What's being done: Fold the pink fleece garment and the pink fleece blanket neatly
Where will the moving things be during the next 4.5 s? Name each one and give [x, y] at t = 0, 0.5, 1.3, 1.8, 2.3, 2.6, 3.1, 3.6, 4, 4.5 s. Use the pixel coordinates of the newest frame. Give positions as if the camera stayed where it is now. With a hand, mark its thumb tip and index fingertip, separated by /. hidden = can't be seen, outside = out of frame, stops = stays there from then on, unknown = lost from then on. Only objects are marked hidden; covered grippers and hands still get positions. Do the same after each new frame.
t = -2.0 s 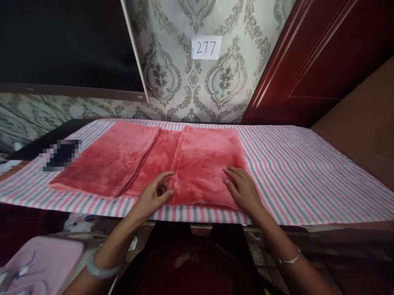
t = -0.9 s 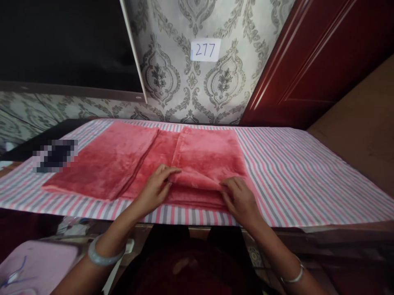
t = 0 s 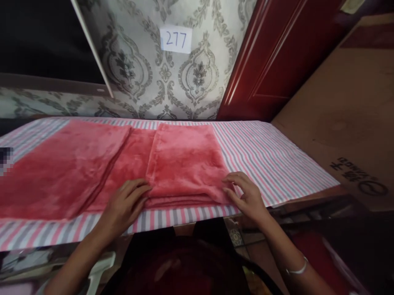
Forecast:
pink fleece blanket: [132, 168] [133, 165] [132, 168] [129, 171] [127, 172] [127, 170] [127, 172] [124, 171] [127, 172] [128, 168]
left hand: [144, 197]/[152, 189] [144, 198]/[151, 191] [165, 197]/[169, 178] [161, 131]/[159, 126] [158, 125]/[159, 126] [160, 126]/[159, 126] [160, 129]/[160, 126] [166, 130]/[159, 124] [171, 135]/[163, 130] [171, 135]/[162, 127]
right hand: [224, 189]/[221, 184] [225, 192]/[219, 193] [196, 194]/[191, 176] [169, 168]/[166, 150] [166, 174]/[163, 155] [166, 174]/[163, 155] [166, 173]/[163, 155] [191, 126]/[190, 119] [195, 136]/[197, 132] [196, 137]/[198, 132]

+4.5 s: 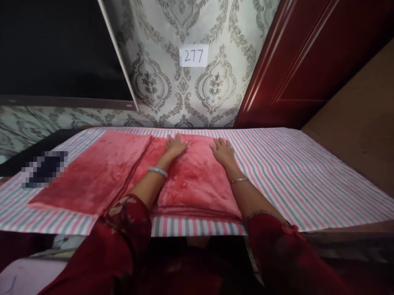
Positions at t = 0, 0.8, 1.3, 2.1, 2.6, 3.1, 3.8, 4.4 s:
pink fleece blanket: [148, 172] [150, 172] [152, 171] [147, 175] [147, 179] [146, 178] [153, 176] [155, 177]
left hand: [187, 142]/[179, 135] [189, 196]/[190, 176] [186, 193]/[188, 175] [183, 199]/[185, 181] [135, 176]/[136, 169] [132, 163]/[136, 158] [145, 157]/[150, 154] [151, 159]/[155, 154]
right hand: [212, 144]/[214, 139] [200, 179]/[201, 163] [230, 171]/[222, 162] [230, 194]/[224, 183] [193, 199]/[187, 188] stops

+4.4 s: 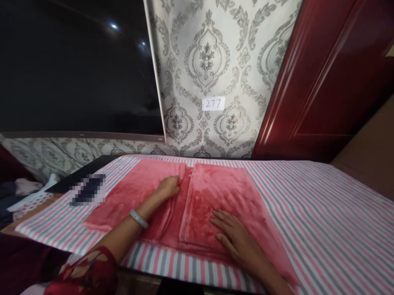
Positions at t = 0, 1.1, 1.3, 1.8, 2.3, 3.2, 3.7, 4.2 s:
pink fleece blanket: [179, 205] [181, 205] [182, 206] [183, 200] [184, 202] [185, 204] [213, 201] [219, 205]
left hand: [175, 186]/[179, 181] [182, 181]/[179, 175] [181, 198]/[177, 183] [195, 224]/[197, 202] [201, 251]/[207, 226] [202, 241]/[207, 230] [247, 238]/[245, 226] [246, 270]/[247, 234]
right hand: [216, 235]/[209, 220] [218, 235]/[211, 221] [217, 235]/[210, 221] [258, 223]/[252, 209] [268, 232]/[270, 215] unknown

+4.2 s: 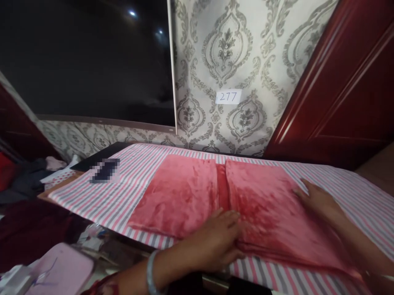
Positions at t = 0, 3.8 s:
pink fleece blanket: [224, 197] [251, 199]
left hand: [245, 256]/[251, 225] [275, 158]/[268, 159]

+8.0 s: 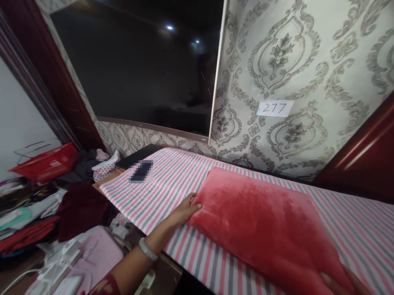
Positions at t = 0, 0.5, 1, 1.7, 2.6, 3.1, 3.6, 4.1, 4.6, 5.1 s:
pink fleece blanket: [259, 221] [255, 215] stops
left hand: [204, 203]/[201, 195] [205, 194]/[199, 189] [203, 194]/[198, 188] [245, 177]/[237, 168] [248, 186]/[235, 175] [247, 186]/[235, 175] [247, 186]/[236, 175] [247, 185]/[236, 175] [236, 180]/[230, 169] [223, 182]/[220, 172]

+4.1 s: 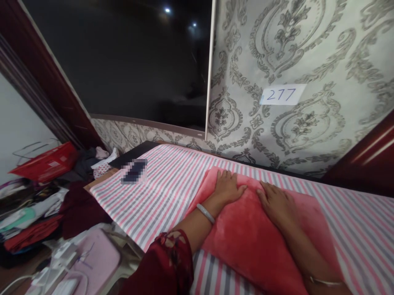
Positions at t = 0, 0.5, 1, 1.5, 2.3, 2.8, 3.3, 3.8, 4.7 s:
pink fleece blanket: [259, 225] [259, 225] [259, 225] [259, 225] [259, 225] [259, 225] [256, 219] [301, 250] [260, 252]
left hand: [247, 186]/[236, 175] [236, 181]/[229, 168] [221, 183]/[218, 171] [221, 183]/[219, 170] unknown
right hand: [259, 190]/[261, 183] [286, 198]/[287, 188] [294, 207]/[294, 194] [296, 207]/[294, 194] [273, 259]/[274, 230] outside/[312, 275] outside/[334, 274] outside [319, 224]/[312, 221]

